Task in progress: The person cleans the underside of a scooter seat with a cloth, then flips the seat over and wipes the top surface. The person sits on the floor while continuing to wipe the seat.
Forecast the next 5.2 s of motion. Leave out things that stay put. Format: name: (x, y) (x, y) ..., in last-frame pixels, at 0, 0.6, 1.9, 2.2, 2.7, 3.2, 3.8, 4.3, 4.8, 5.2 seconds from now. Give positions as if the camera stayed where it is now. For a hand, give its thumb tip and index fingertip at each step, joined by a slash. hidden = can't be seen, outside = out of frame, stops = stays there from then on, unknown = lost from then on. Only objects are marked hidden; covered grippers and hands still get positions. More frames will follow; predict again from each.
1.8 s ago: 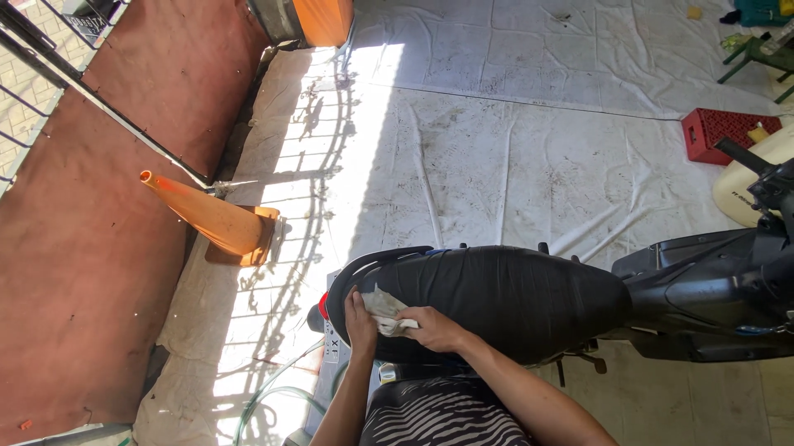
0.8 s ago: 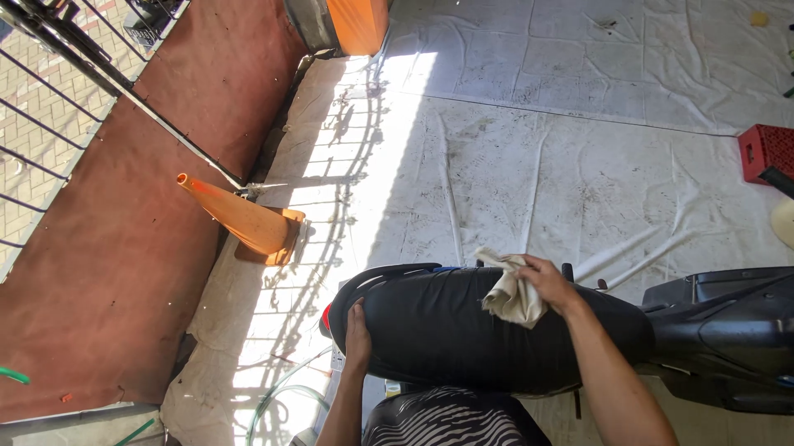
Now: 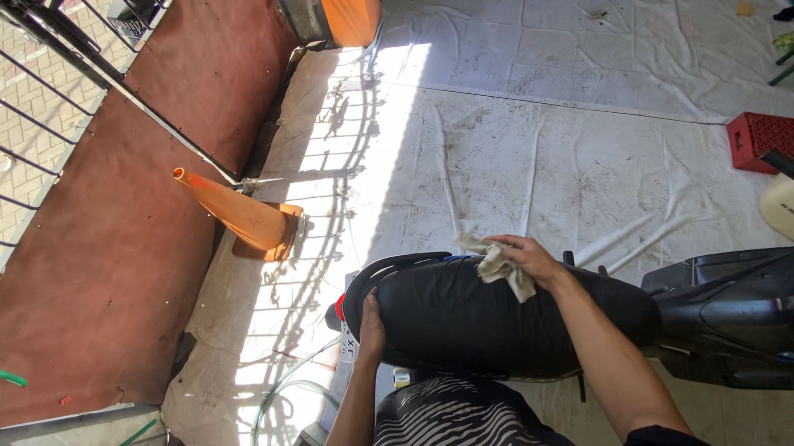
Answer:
off-white cleaning cloth: (501, 265) (375, 302) (433, 330) (484, 330) (619, 293) (508, 327) (617, 319) (477, 266) (550, 245) (390, 306)
left hand: (369, 295)/(377, 287) (369, 300)/(376, 293) (428, 321)/(436, 325) (474, 305)/(478, 314) (512, 307)/(509, 302) (503, 333)/(483, 321) (583, 304)/(609, 317) (380, 291)/(365, 293) (387, 298)/(371, 297) (375, 303)/(371, 296)
right hand: (505, 260)/(484, 239) (381, 341)/(375, 320) (432, 313)/(429, 297) (485, 336)/(506, 275) (624, 296)/(628, 290) (518, 330)/(508, 331) (602, 319)/(605, 297) (468, 275)/(481, 248) (544, 245)/(547, 234) (383, 328)/(379, 297)

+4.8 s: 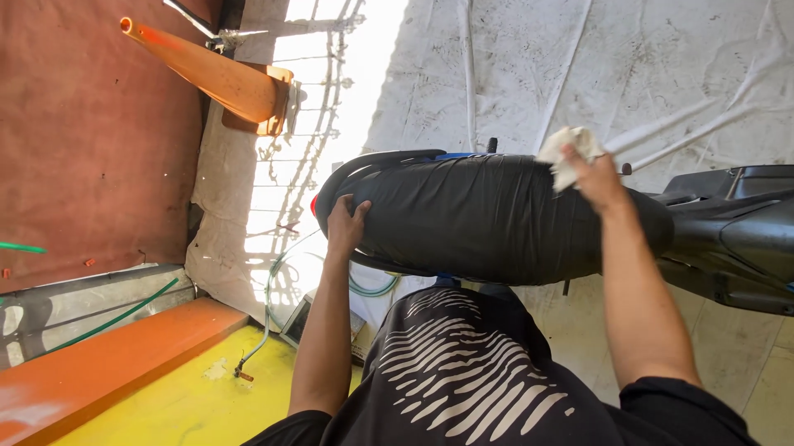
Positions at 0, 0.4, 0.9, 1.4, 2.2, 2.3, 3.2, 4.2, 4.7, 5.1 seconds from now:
off-white cleaning cloth: (567, 152) (365, 216) (666, 207) (390, 217) (556, 293) (568, 297) (453, 232) (442, 195) stops
left hand: (367, 201)/(352, 197) (354, 206)/(351, 197) (358, 205)/(352, 201) (354, 205)/(350, 200) (575, 288)/(569, 250) (591, 296)/(584, 265) (405, 234)/(403, 234) (376, 209)/(345, 200) (382, 202)/(350, 194) (379, 199)/(348, 192)
right hand: (559, 153)/(567, 137) (356, 238)/(352, 206) (657, 205)/(674, 207) (395, 233)/(373, 220) (552, 278)/(542, 279) (568, 283)/(558, 286) (465, 234)/(458, 208) (427, 204)/(418, 171) (425, 207)/(413, 183) (430, 207)/(416, 183)

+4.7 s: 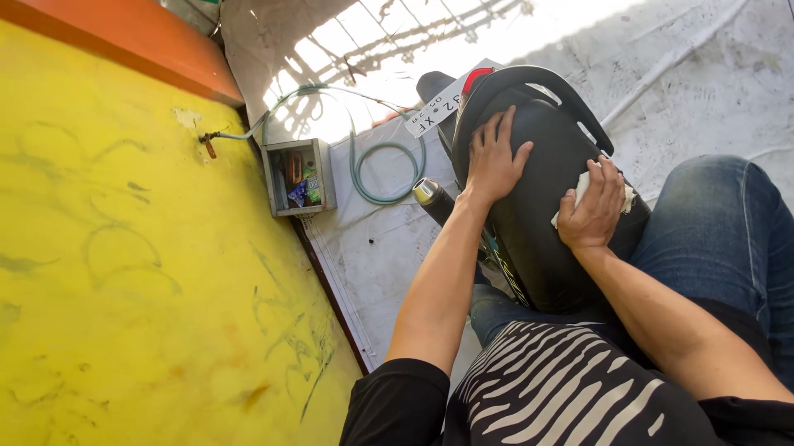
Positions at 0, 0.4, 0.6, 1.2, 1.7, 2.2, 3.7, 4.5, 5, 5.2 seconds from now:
off-white cleaning cloth: (588, 197) (590, 195) (590, 195) (629, 203) (656, 175) (552, 135) (573, 256) (574, 161) (598, 202) (546, 140)
left hand: (530, 145)/(512, 108) (531, 140)/(513, 105) (532, 137)/(512, 104) (536, 167)/(492, 161) (538, 193)/(497, 194) (519, 218)/(503, 204) (496, 249)/(496, 234) (511, 223)/(503, 198) (528, 211)/(519, 193) (528, 212)/(519, 193)
right hand: (570, 188)/(588, 160) (570, 192)/(587, 162) (571, 194)/(588, 161) (626, 218)/(632, 175) (672, 168)/(643, 151) (566, 142)/(555, 118) (571, 281)/(552, 275) (569, 172)/(559, 154) (599, 212)/(580, 207) (545, 154)/(529, 136)

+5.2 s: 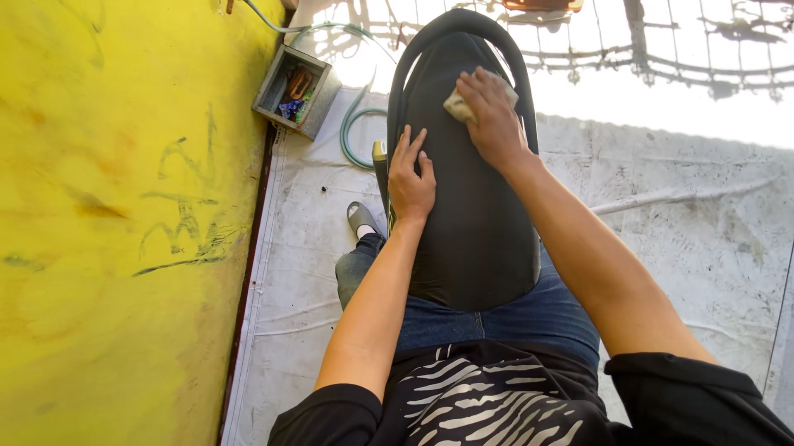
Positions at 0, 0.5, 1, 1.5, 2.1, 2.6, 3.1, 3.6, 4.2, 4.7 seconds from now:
off-white cleaning cloth: (474, 99) (465, 145) (485, 108) (474, 240) (428, 136) (493, 176) (440, 224) (489, 122) (400, 177) (481, 241)
left hand: (423, 157)/(423, 130) (419, 154)/(423, 127) (416, 156)/(419, 131) (398, 155)/(408, 144) (385, 147)/(402, 149) (400, 151)/(404, 146) (387, 158)/(399, 145) (389, 167)/(399, 154) (334, 230)/(339, 225) (420, 167)/(396, 142)
right hand: (470, 117)/(459, 81) (451, 170)/(435, 146) (478, 122)/(470, 92) (470, 263)/(450, 250) (421, 163)/(401, 144) (495, 192)/(474, 176) (435, 245)/(418, 232) (486, 139)/(465, 113) (387, 202)/(388, 201) (484, 264)/(460, 249)

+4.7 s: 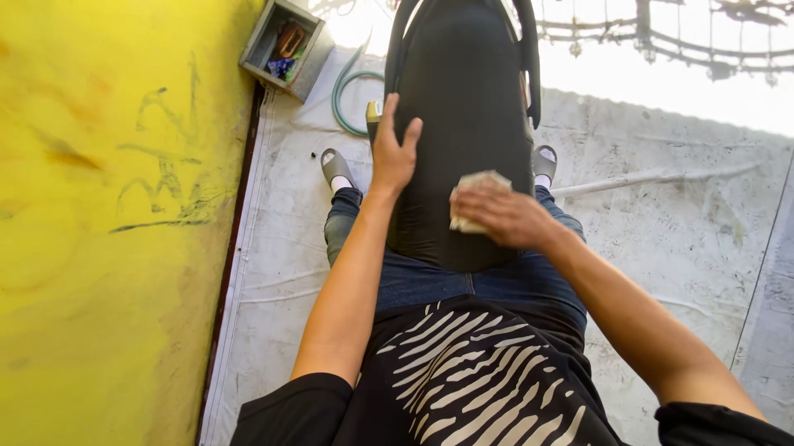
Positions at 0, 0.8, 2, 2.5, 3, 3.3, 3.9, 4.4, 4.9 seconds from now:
off-white cleaning cloth: (478, 199) (542, 210) outside (414, 83) (452, 200) (490, 192) (483, 140) (469, 21) (442, 216)
left hand: (418, 120)/(394, 93) (516, 237)/(529, 196) (410, 134)/(396, 109) (402, 132)/(393, 110) (397, 132)/(400, 117) stops
right hand: (480, 223)/(456, 208) (558, 222)/(550, 202) (441, 11)/outside (413, 107)/(400, 81) (453, 226)/(436, 205) (499, 189)/(502, 152) (464, 165)/(468, 128) (439, 42)/(438, 7) (469, 200)/(444, 186)

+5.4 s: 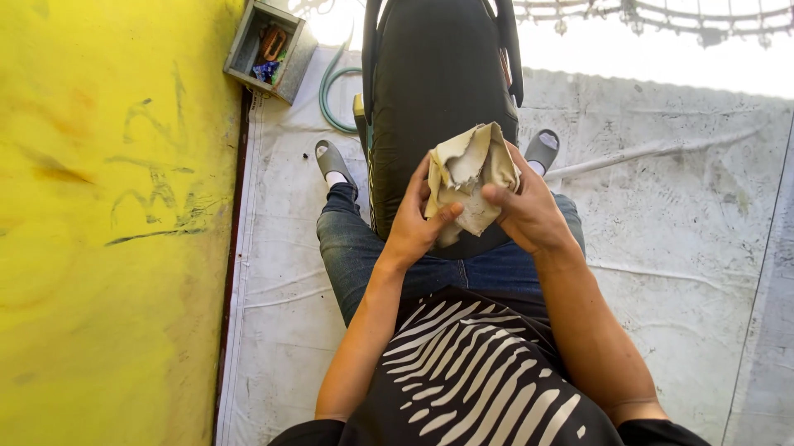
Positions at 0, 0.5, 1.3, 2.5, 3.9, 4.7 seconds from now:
off-white cleaning cloth: (470, 177) (445, 179) (490, 83) (437, 158) (438, 150) (422, 119)
left hand: (464, 208)/(432, 153) (384, 179)/(400, 165) (434, 84)/(435, 31) (427, 208)/(376, 152) (416, 221)/(421, 210) (365, 103)/(347, 82)
right hand: (482, 188)/(490, 133) (503, 178)/(509, 137) (551, 91)/(585, 18) (474, 192)/(490, 136) (476, 221)/(466, 201) (396, 178)/(384, 128)

